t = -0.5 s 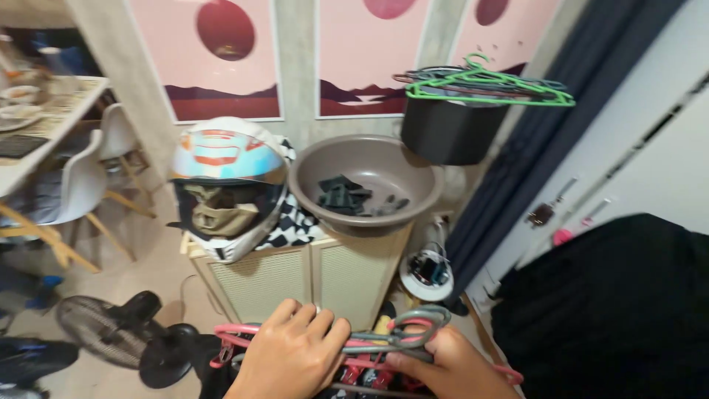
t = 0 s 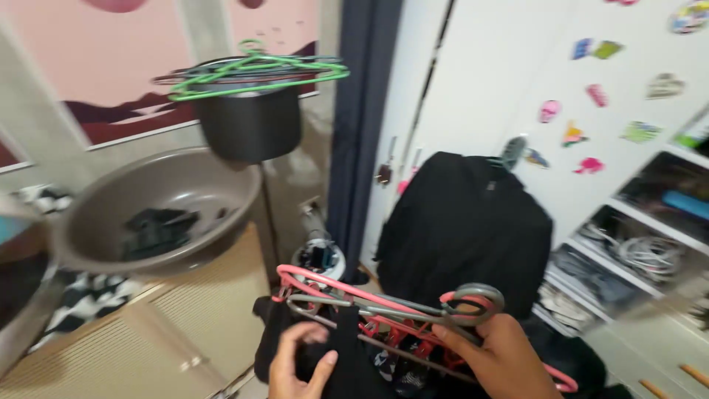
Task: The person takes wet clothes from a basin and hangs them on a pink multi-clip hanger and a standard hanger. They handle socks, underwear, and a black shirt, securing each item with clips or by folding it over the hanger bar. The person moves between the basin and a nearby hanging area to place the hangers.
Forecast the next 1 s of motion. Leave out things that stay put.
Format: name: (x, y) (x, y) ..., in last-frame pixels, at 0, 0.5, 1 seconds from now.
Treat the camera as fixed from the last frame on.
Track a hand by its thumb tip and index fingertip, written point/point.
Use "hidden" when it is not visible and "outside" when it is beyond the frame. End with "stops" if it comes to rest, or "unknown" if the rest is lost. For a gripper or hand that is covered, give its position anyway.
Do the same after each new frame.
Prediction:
bunch of pink and grey hangers with clothes: (399, 330) (513, 345) outside
left hand: (331, 352)/(317, 334) (452, 334)/(454, 325) (665, 395)/(642, 386)
right hand: (439, 328)/(434, 315) (556, 381)/(556, 375) outside

